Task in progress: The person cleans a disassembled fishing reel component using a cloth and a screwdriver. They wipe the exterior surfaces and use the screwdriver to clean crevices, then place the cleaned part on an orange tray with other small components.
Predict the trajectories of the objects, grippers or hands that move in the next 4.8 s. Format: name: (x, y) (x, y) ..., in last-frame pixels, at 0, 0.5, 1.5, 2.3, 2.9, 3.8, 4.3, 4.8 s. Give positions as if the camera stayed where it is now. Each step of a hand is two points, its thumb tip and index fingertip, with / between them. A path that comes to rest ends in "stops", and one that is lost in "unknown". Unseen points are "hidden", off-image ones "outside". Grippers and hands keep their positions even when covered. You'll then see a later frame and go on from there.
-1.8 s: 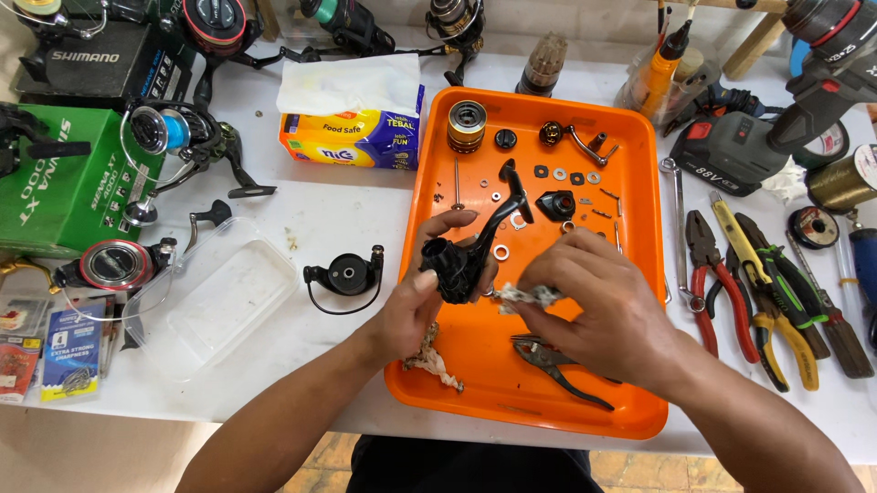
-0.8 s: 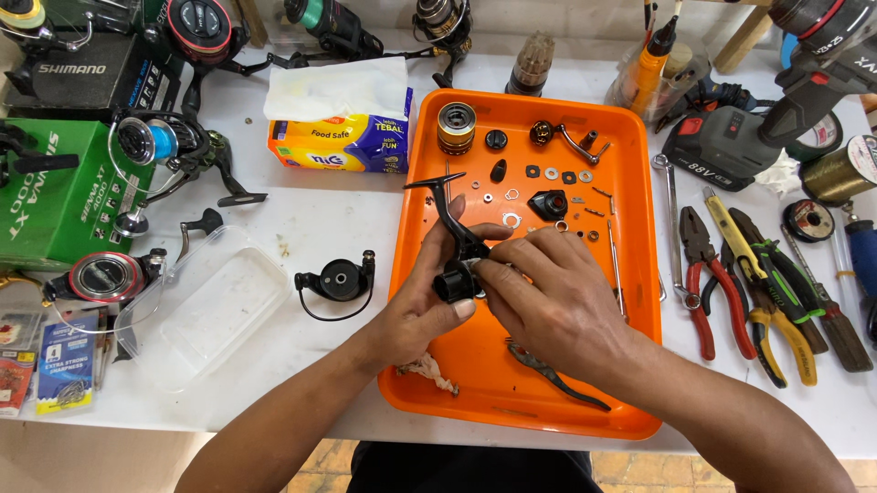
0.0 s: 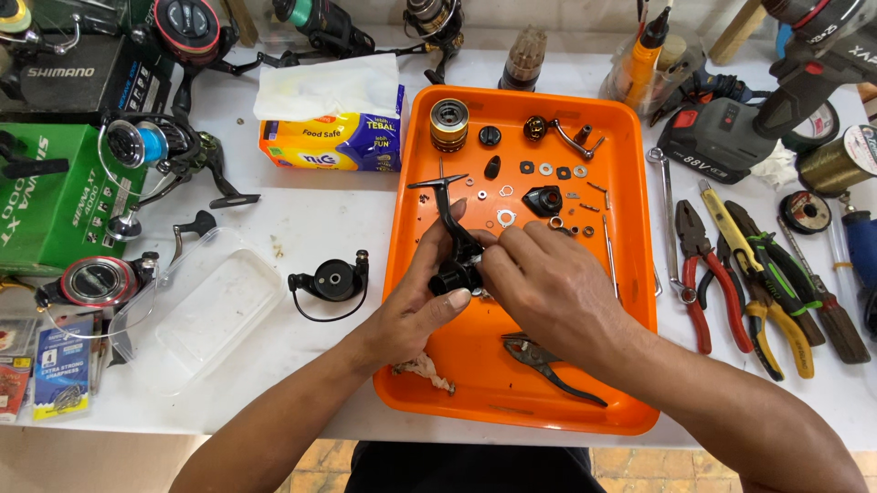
crumpled stained white wiping cloth: (478, 263) (465, 271) (532, 262) (498, 254) (484, 268) (538, 267) (470, 284) (508, 283)
left hand: (464, 294)/(465, 206) (458, 298)/(467, 211) (435, 289)/(468, 204) (464, 299)/(458, 209) (468, 299)/(454, 211) (435, 293)/(451, 200) (454, 297)/(470, 215) (452, 292)/(466, 209)
right hand: (484, 256)/(498, 262) (472, 271)/(478, 272) (530, 246)/(534, 237) (501, 273)/(485, 270) (497, 279)/(479, 279) (555, 261)/(527, 251) (491, 296)/(472, 277) (517, 285)/(504, 270)

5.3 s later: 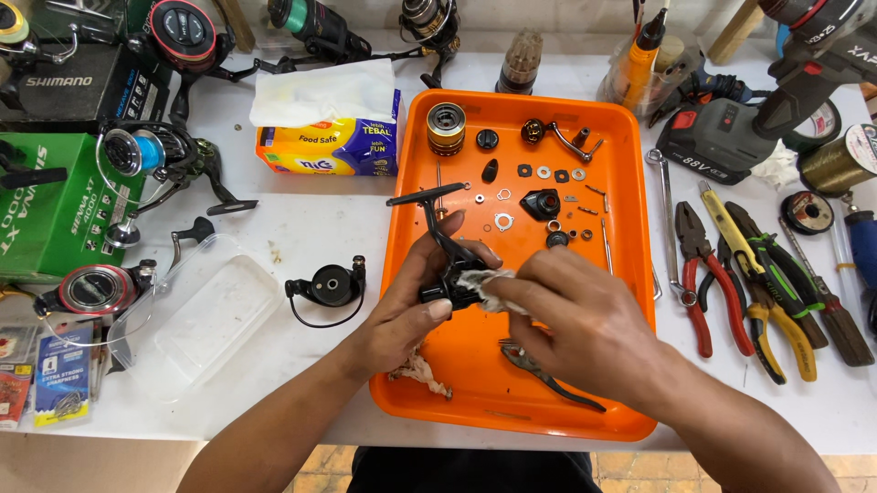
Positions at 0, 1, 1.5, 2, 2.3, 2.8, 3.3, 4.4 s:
black fishing reel body: (460, 270) (460, 270) (465, 285) stops
crumpled stained white wiping cloth: (491, 288) (533, 263) (487, 280) (490, 281) (485, 274) (480, 276) (530, 264) (505, 281)
left hand: (446, 303)/(461, 221) (435, 287)/(458, 212) (475, 311)/(483, 231) (477, 314)/(481, 232) (480, 311)/(481, 232) (480, 308)/(483, 229) (446, 300)/(470, 224) (477, 314)/(481, 236)
right hand: (517, 293)/(487, 284) (544, 274)/(535, 253) (483, 277)/(491, 271) (487, 281)/(499, 272) (496, 268)/(504, 276) (491, 265)/(500, 277) (536, 248)/(523, 240) (499, 277)/(514, 279)

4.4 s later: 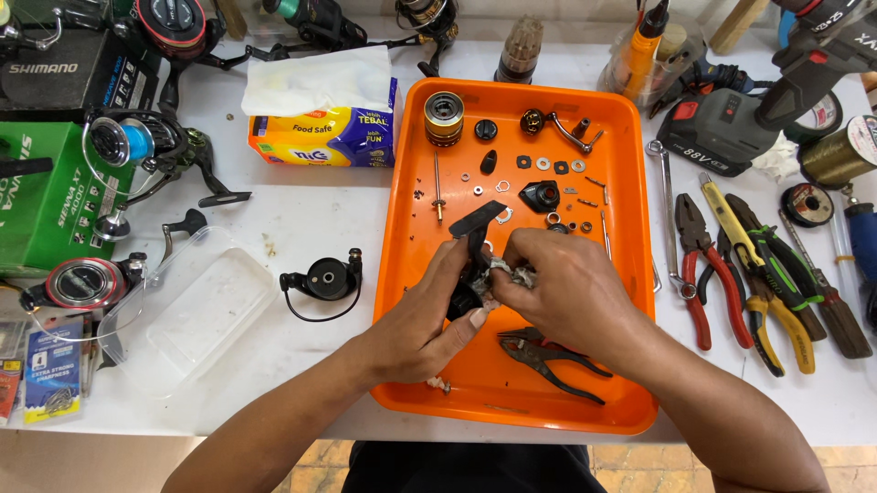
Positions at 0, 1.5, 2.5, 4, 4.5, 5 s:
black fishing reel body: (470, 278) (455, 253) (461, 256) (468, 264) (471, 266) (467, 256)
crumpled stained white wiping cloth: (504, 275) (486, 264) (500, 284) (504, 270) (499, 289) (482, 301)
left hand: (476, 309)/(481, 229) (442, 274)/(443, 196) (460, 280)/(458, 205) (449, 276)/(456, 206) (455, 284)/(464, 202) (452, 277)/(456, 202)
right hand: (499, 271)/(514, 273) (493, 269)/(489, 273) (491, 276)/(483, 266) (503, 273)/(491, 265) (491, 290)/(488, 292) (468, 299)/(466, 295)

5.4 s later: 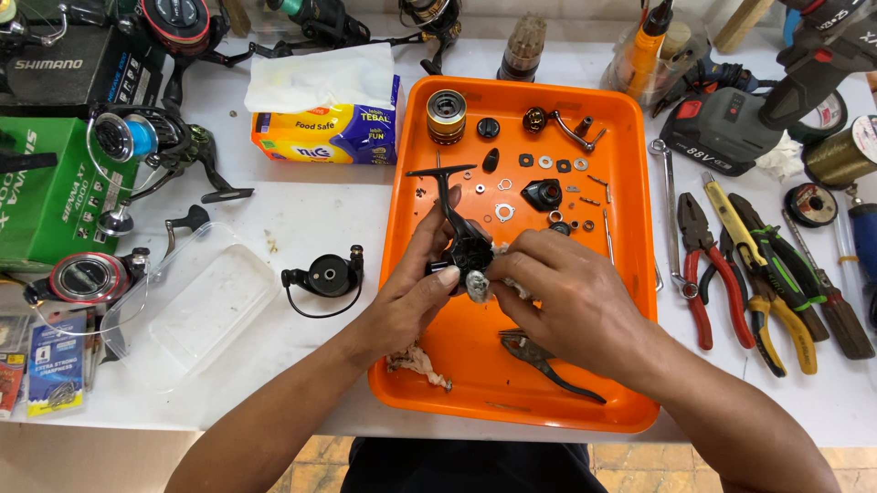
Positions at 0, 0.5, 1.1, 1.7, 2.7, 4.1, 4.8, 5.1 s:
black fishing reel body: (467, 251) (466, 260) (450, 263) (452, 266) (451, 269) (465, 295) (472, 267) (459, 271)
crumpled stained white wiping cloth: (492, 281) (521, 273) (536, 248) (471, 287) (479, 282) (517, 312) (514, 241) (504, 271)
left hand: (451, 272)/(454, 195) (441, 269)/(449, 190) (481, 280)/(461, 202) (477, 274)/(464, 203) (478, 280)/(459, 209) (498, 328)/(487, 318) (516, 282)/(492, 210) (468, 242)/(483, 246)
right hand: (494, 277)/(491, 277) (525, 263)/(518, 261) (548, 237)/(549, 218) (482, 287)/(466, 293) (480, 294)/(467, 288) (501, 301)/(476, 311) (483, 243)/(472, 235) (474, 276)/(460, 267)

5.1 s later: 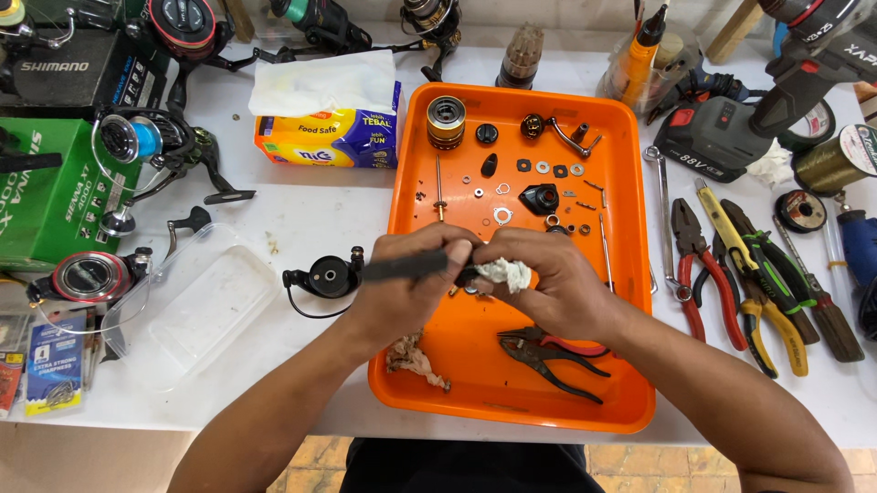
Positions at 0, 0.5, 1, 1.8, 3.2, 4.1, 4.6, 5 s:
black fishing reel body: (460, 273) (444, 280) (462, 228) (459, 265) (433, 266) (432, 239) (480, 227) (500, 266)
crumpled stained white wiping cloth: (504, 273) (500, 298) (530, 226) (498, 263) (498, 255) (463, 366) stops
left hand: (469, 244)/(483, 248) (451, 223)/(479, 251) (479, 284)/(440, 181) (465, 220)/(479, 224) (453, 235)/(477, 196) (460, 232)/(431, 172) (451, 228)/(462, 183) (471, 264)/(483, 214)
right hand: (474, 277)/(461, 268) (486, 289)/(468, 282) (506, 232)/(499, 221) (473, 271)/(455, 259) (475, 264)/(464, 272) (492, 312)/(492, 300) (562, 180)/(529, 219) (568, 188)/(533, 204)

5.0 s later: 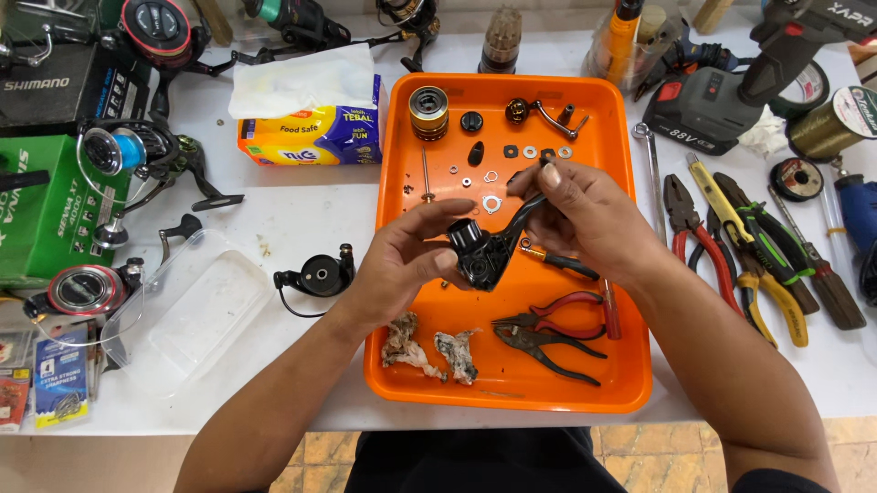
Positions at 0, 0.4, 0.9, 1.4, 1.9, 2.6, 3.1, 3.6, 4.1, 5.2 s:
black fishing reel body: (484, 253) (480, 234) (472, 216) (474, 216) (475, 216) (475, 220) (472, 217) (467, 229) (435, 196) (429, 202)
left hand: (454, 253)/(465, 202) (453, 265)/(455, 211) (448, 252)/(442, 201) (452, 249)/(447, 195) (452, 247)/(453, 196) (459, 254)/(453, 205) (455, 251)/(447, 195) (470, 268)/(463, 198) (421, 225)/(413, 170) (415, 212)/(418, 165)
right hand: (547, 170)/(514, 188) (516, 219)/(488, 191) (506, 230)/(487, 201) (508, 225)/(488, 202) (511, 226)/(494, 201) (506, 225)/(489, 203) (509, 223)/(491, 208) (503, 231)/(488, 208) (519, 194)/(505, 178) (535, 153)/(527, 144)

